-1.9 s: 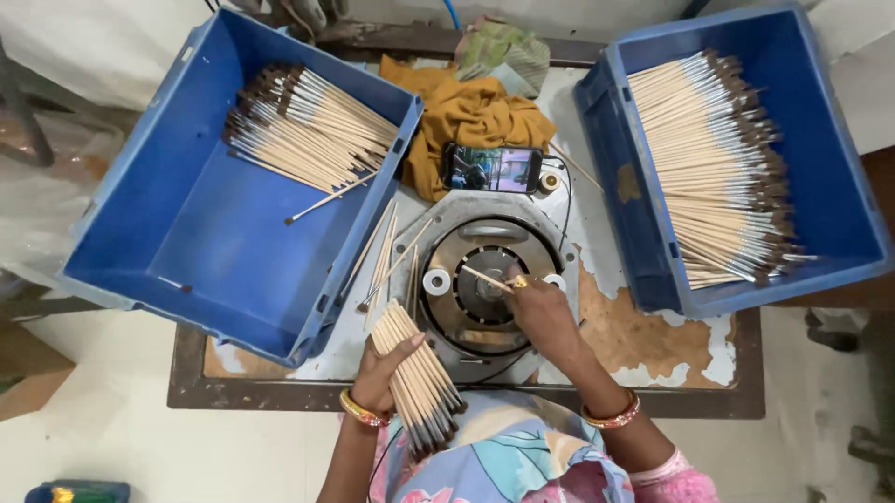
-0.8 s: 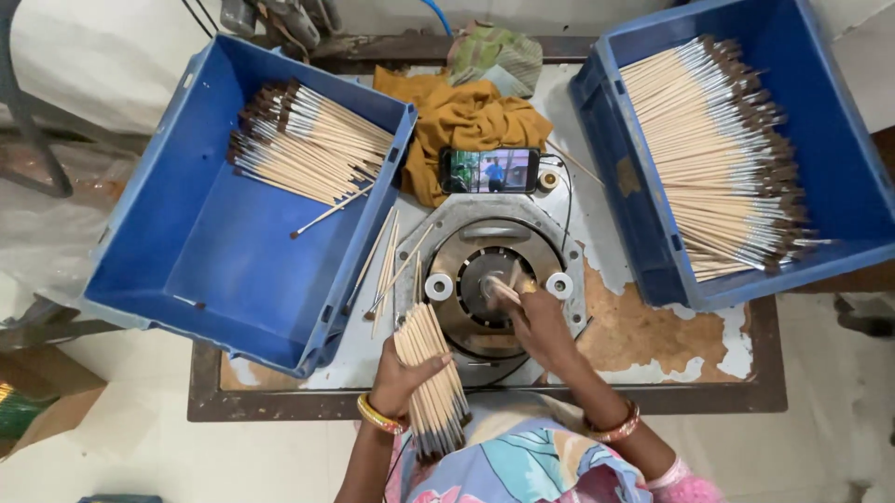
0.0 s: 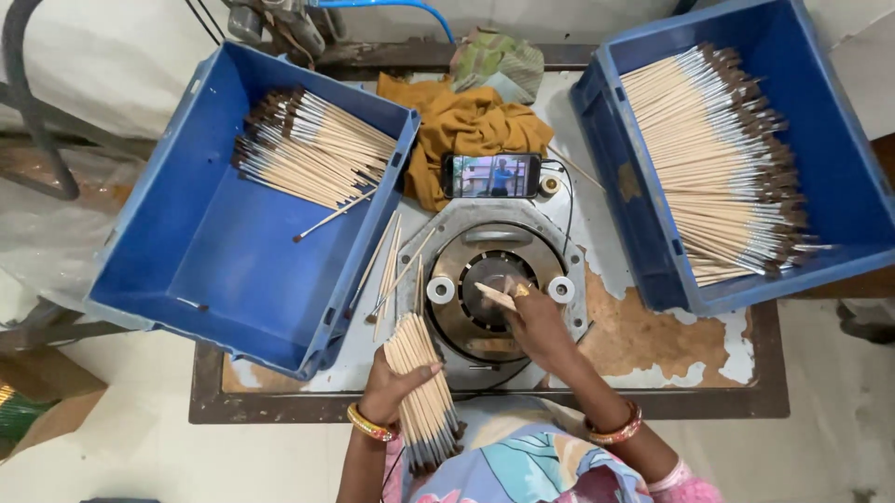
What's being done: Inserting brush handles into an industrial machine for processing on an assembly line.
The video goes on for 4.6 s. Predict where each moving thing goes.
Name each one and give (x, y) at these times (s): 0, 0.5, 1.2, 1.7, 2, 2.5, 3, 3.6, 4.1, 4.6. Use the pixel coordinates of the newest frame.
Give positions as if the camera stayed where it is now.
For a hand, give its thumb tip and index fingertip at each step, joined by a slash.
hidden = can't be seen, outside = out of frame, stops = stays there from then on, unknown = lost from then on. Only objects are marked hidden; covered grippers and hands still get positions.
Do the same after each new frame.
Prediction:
small bunch of wooden paintbrushes: (512, 302) (511, 298) (538, 304) (512, 326) (540, 313) (507, 318) (510, 304) (518, 330) (509, 299) (515, 295)
left hand: (433, 367)/(424, 341) (429, 352)/(428, 333) (442, 361)/(431, 332) (443, 370)/(436, 343) (450, 371)/(443, 342) (438, 372)/(431, 351) (439, 371)/(427, 337) (449, 368)/(441, 338) (431, 366)/(424, 346) (432, 350)/(429, 340)
right hand: (502, 315)/(499, 298) (519, 300)/(512, 283) (523, 319)/(518, 297) (496, 330)/(488, 306) (527, 329)/(524, 316) (495, 322)/(493, 305) (522, 305)/(514, 283) (508, 336)/(511, 324) (504, 309)/(503, 292) (522, 295)/(516, 283)

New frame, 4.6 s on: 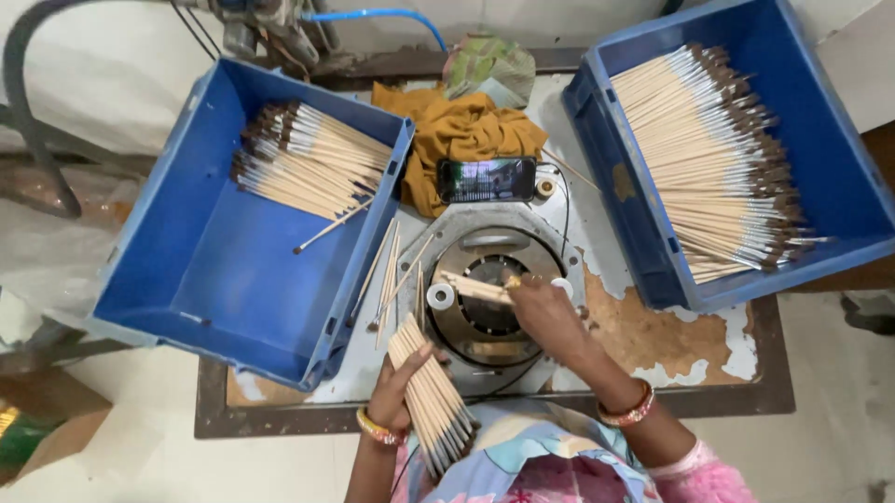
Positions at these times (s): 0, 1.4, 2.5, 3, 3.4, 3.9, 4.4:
small bunch of wooden paintbrushes: (509, 296) (487, 351) (508, 302) (476, 360) (511, 304) (473, 364) (505, 297)
left hand: (429, 354)/(426, 344) (455, 370)/(448, 341) (439, 364)/(428, 342) (451, 377)/(441, 347) (439, 372)/(429, 351) (447, 380)/(440, 348) (417, 366)/(415, 352)
right hand: (517, 296)/(510, 284) (480, 360)/(483, 345) (516, 302)/(505, 275) (470, 364)/(467, 341) (518, 307)/(509, 282) (471, 370)/(467, 348) (509, 304)/(500, 279)

